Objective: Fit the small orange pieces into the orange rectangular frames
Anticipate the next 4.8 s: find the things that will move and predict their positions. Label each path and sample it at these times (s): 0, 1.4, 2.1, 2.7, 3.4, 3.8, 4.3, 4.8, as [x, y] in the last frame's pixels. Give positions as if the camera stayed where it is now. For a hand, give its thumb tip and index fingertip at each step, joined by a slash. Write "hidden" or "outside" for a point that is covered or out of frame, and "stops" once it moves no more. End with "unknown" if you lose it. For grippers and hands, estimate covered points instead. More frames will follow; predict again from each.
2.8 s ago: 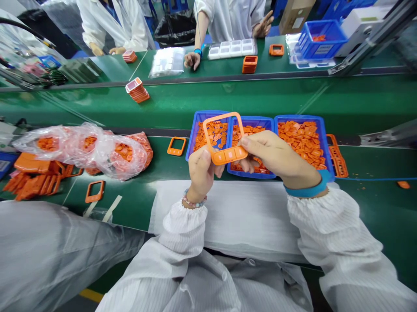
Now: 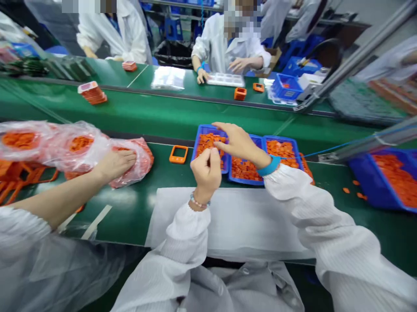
orange rectangular frame: hidden [311, 140] [225, 144] [225, 145] [226, 146] [227, 145] [222, 143] [224, 147]
right hand: [216, 142]/[212, 125] [310, 143]/[308, 143] [276, 159]/[271, 156] [274, 163]/[268, 161] [253, 150]/[245, 150] [238, 154]/[230, 157] [236, 155]/[227, 157] [233, 155]/[228, 156]

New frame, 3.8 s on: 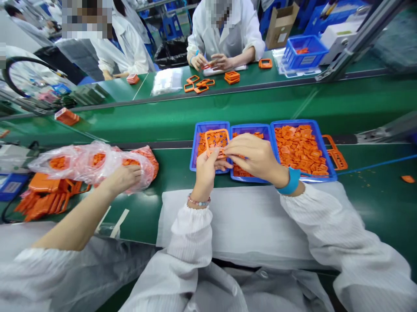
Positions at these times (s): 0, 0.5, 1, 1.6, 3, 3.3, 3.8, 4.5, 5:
orange rectangular frame: [218, 144] [213, 142] [217, 146] [220, 146] [214, 142] [215, 143] [231, 148] [224, 143] [243, 129]
left hand: [221, 146]/[223, 151] [217, 145]/[220, 151] [222, 147]/[223, 153] [222, 151]/[225, 157] [216, 145]/[220, 150] [217, 146]/[221, 150] [229, 148]/[234, 157] [222, 144]/[222, 140] [223, 161]/[222, 156]
right hand: [229, 152]/[222, 157] [230, 154]/[220, 157] [227, 154]/[223, 155] [230, 152]/[227, 155] [245, 159]/[239, 158] [240, 153]/[236, 157] [232, 156]/[233, 160] [222, 151]/[224, 154] [234, 138]/[234, 138]

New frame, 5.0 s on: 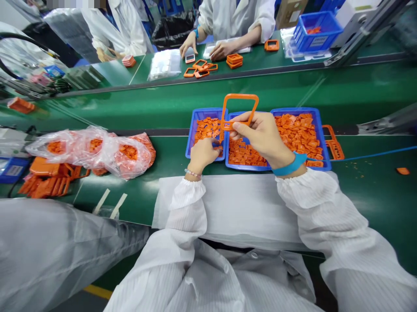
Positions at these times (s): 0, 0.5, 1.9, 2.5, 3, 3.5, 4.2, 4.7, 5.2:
orange rectangular frame: [238, 114] [234, 116] [225, 127] [222, 128] [223, 126] [219, 128] [218, 131] stops
left hand: [219, 149]/[218, 145] [217, 150]/[219, 149] [222, 133]/[215, 138] [220, 132]/[212, 140] [223, 132]/[215, 135] [220, 135]/[210, 140] [200, 138]/[207, 147] stops
right hand: [228, 123]/[229, 124] [224, 126]/[228, 128] [218, 136]/[222, 138] [218, 136]/[223, 139] [218, 136]/[219, 140] [222, 130]/[226, 148] [227, 128]/[214, 150] [224, 132]/[213, 153] [222, 132]/[216, 151]

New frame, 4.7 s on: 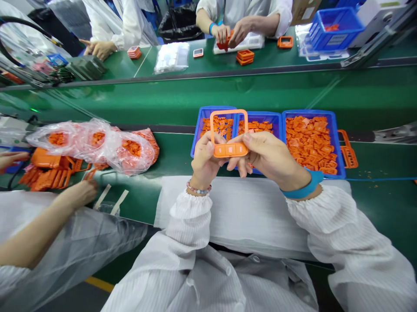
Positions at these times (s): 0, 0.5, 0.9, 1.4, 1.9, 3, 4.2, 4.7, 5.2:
orange rectangular frame: [230, 133] [231, 132] [240, 133] [227, 128] [225, 134] [181, 146] hidden [182, 142] [182, 142]
orange rectangular frame: [349, 155] [349, 155] [349, 155] [349, 155] [349, 155] [349, 155] [349, 155] [364, 147] [227, 130]
left hand: [211, 140]/[218, 148] [213, 141]/[219, 148] [222, 140]/[217, 151] [215, 132]/[211, 148] [187, 121]/[199, 135] [66, 165]/[108, 179] [193, 102]/[202, 130] [220, 123]/[219, 137] [233, 136]/[235, 134]
right hand: [240, 134]/[224, 156] [239, 134]/[228, 154] [227, 149]/[227, 132] [250, 131]/[241, 122] [225, 157]/[220, 150] [183, 158]/[186, 157] [342, 140]/[347, 131] [363, 144]/[366, 140] [234, 145]/[230, 149]

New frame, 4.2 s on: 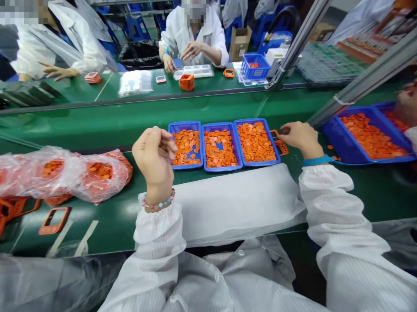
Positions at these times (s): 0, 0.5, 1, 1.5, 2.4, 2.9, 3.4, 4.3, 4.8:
orange rectangular frame: [281, 145] [285, 140] [193, 140] [190, 143] [192, 144] [197, 144] [192, 141] stops
left hand: [158, 122]/[169, 141] [185, 135]/[187, 146] [197, 143]/[200, 143] [200, 150]/[193, 145] [200, 149]/[195, 149] [202, 151]/[201, 151] [198, 147]/[199, 148] [195, 146]/[196, 148] [195, 145]/[195, 148]
right hand: [275, 137]/[277, 131] [286, 139]/[286, 135] [201, 151]/[199, 155] [247, 137]/[244, 134] [219, 142]/[215, 144] [209, 150]/[204, 153] [200, 147]/[199, 140] [220, 151]/[217, 151] [216, 147]/[212, 149]

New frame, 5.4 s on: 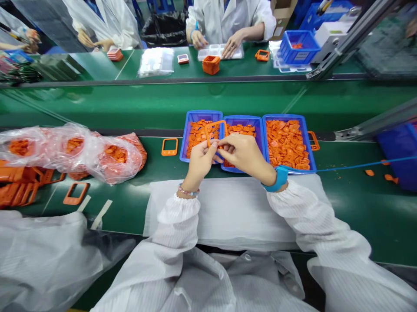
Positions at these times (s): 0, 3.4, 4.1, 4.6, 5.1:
orange rectangular frame: [216, 135] hidden hidden [207, 125] [209, 130]

